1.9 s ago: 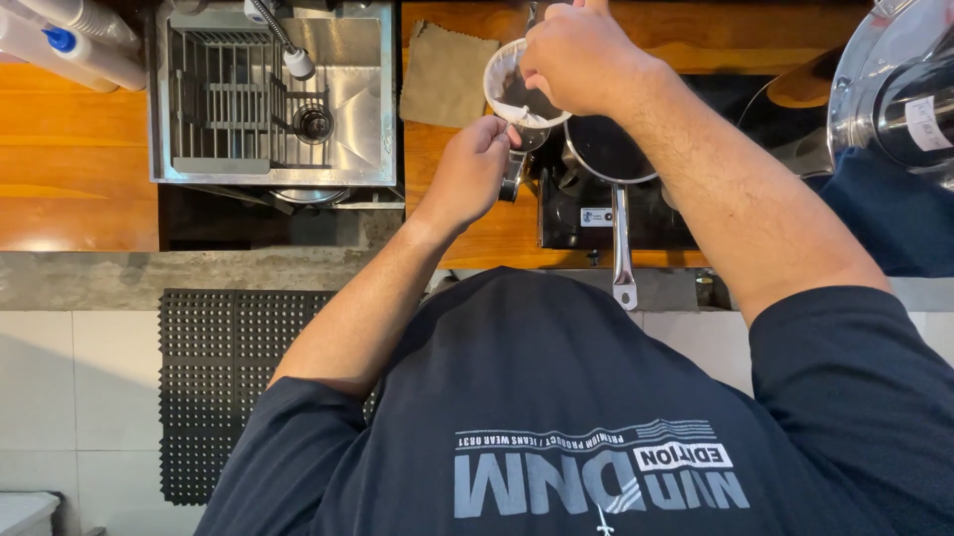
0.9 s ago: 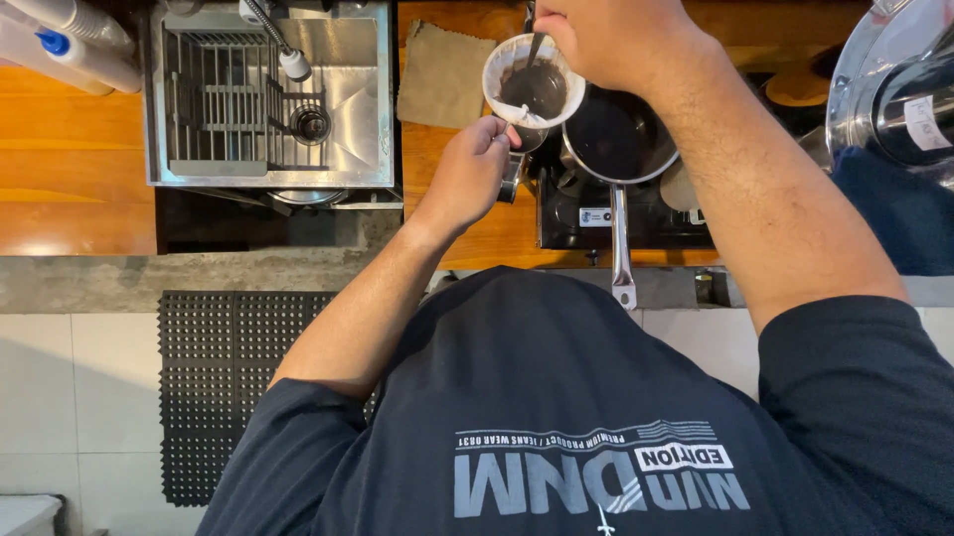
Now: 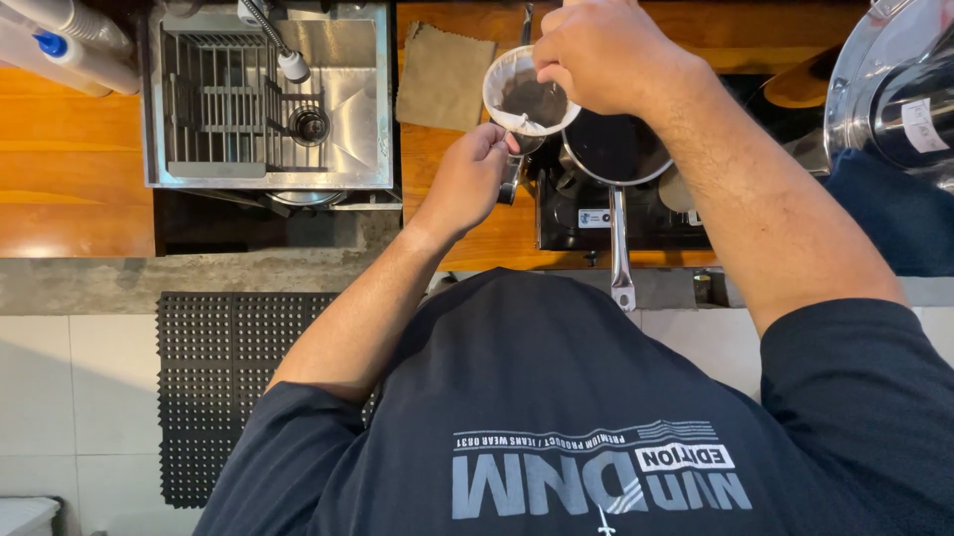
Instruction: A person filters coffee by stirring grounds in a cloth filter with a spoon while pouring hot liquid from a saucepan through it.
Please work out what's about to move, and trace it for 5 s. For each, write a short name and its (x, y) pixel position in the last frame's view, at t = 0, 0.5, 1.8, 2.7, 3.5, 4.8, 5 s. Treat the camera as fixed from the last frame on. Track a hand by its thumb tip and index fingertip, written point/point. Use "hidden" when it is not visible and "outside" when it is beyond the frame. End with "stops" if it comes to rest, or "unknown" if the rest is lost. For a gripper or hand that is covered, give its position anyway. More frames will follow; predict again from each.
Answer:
long metal spoon: (550, 86) (545, 55) (548, 49) hidden hidden (537, 50) (540, 74)
right hand: (542, 73)/(553, 79) (549, 32)/(566, 44) (555, 27)/(567, 40) (523, 90)/(543, 101) unknown

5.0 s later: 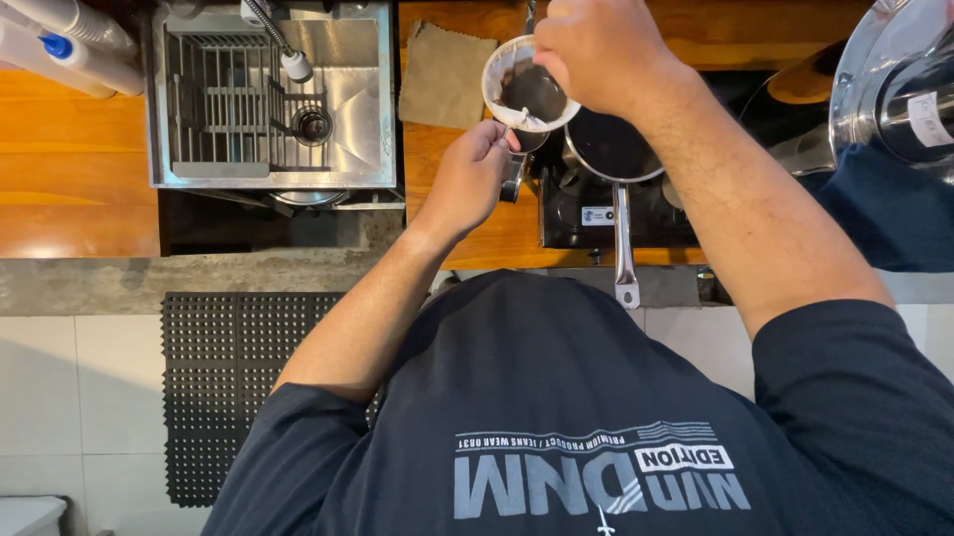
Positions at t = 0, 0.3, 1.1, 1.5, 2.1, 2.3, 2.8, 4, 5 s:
long metal spoon: (543, 71) hidden hidden hidden (546, 51) (537, 60) hidden hidden hidden
right hand: (534, 55)/(559, 56) (533, 78)/(549, 84) (534, 64)/(555, 61) (536, 81)/(550, 95) (549, 30)/(572, 43) (534, 42)/(558, 44) (530, 79)/(557, 95) stops

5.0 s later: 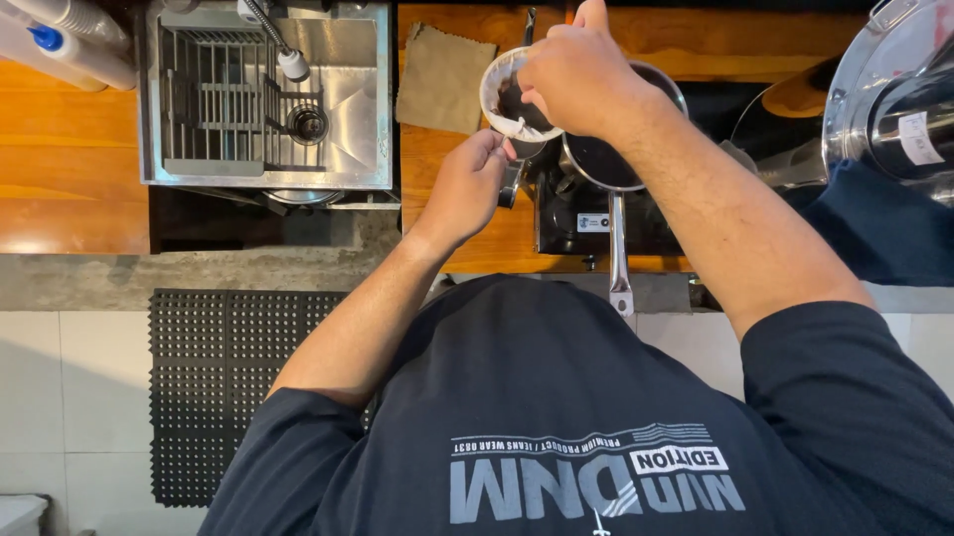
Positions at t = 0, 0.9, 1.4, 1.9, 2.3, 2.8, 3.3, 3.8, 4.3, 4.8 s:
long metal spoon: hidden hidden (540, 94) (540, 55) (542, 65) (543, 79) (544, 87) (545, 95) stops
right hand: (527, 93)/(556, 110) (530, 61)/(554, 62) (536, 74)/(548, 80) (544, 34)/(561, 47) (530, 79)/(547, 82) (540, 50)/(562, 65) (527, 72)/(550, 67) (537, 70)/(556, 80) (530, 58)/(552, 58) (533, 74)/(550, 81)

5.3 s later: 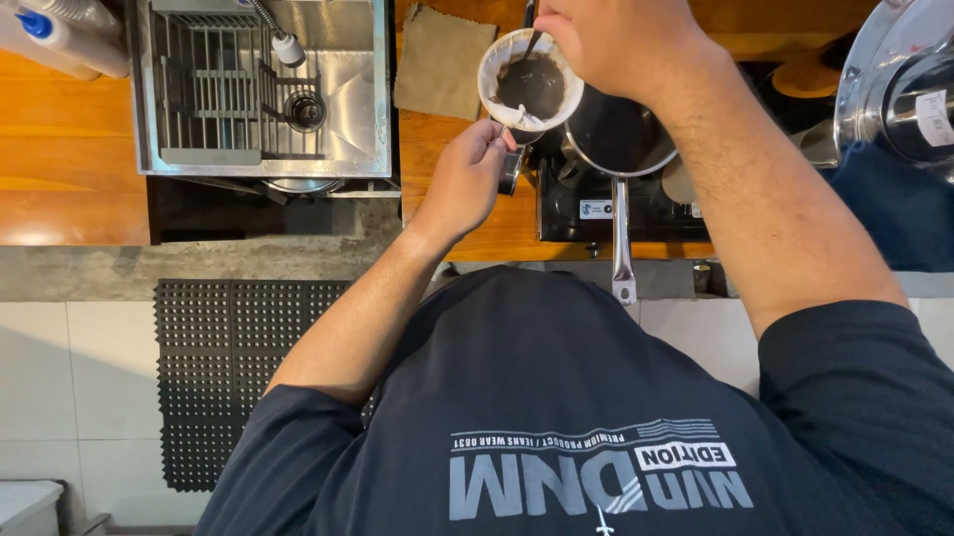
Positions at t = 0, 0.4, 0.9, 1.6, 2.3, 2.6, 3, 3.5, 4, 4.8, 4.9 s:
long metal spoon: (534, 42) hidden hidden hidden (545, 58) hidden hidden hidden hidden hidden hidden
right hand: (538, 23)/(550, 25) (528, 70)/(552, 79) (529, 63)/(556, 65) (524, 72)/(547, 80) (546, 32)/(564, 44) (526, 66)/(550, 64) (526, 57)/(550, 69) (528, 79)/(554, 95) (524, 64)/(547, 75) (526, 56)/(558, 67) (529, 67)/(560, 74)

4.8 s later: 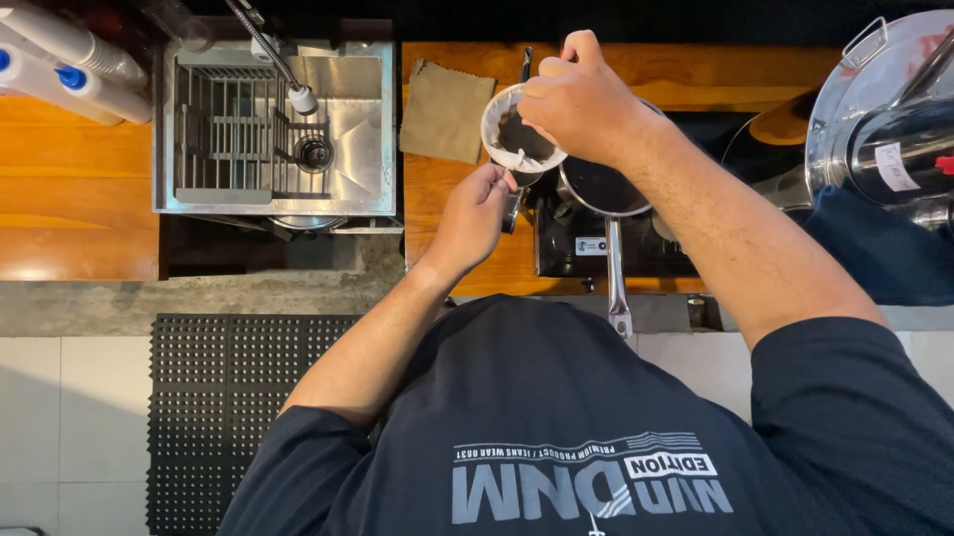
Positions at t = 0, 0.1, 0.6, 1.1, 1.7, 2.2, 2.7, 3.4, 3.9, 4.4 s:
long metal spoon: hidden hidden hidden (541, 115) (566, 94) (577, 97) (543, 100) hidden hidden (539, 112)
right hand: (524, 110)/(554, 121) (527, 119)/(555, 126) (526, 120)/(555, 136) (534, 85)/(554, 110) (582, 36)/(599, 67) (623, 18)/(651, 47) (548, 79)/(569, 94) (525, 116)/(550, 122) (528, 114)/(547, 127) (543, 96)/(558, 109)

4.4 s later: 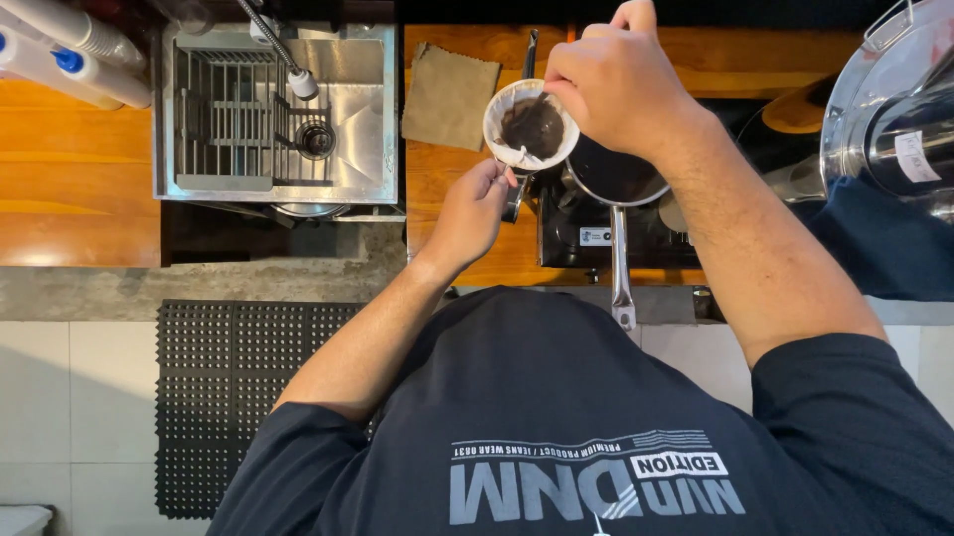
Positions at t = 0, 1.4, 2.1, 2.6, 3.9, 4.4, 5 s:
long metal spoon: (543, 98) (552, 121) hidden hidden hidden hidden hidden
left hand: (501, 180)/(511, 192) (510, 193)/(518, 203) (517, 195)/(532, 203) (506, 191)/(514, 202) (490, 167)/(496, 182) (491, 176)/(498, 190) (492, 174)/(501, 188)
right hand: (547, 81)/(563, 95) (547, 99)/(558, 109) (548, 131)/(560, 135) (547, 104)/(561, 122) (540, 98)/(558, 113) (543, 87)/(562, 105) (532, 114)/(551, 134)

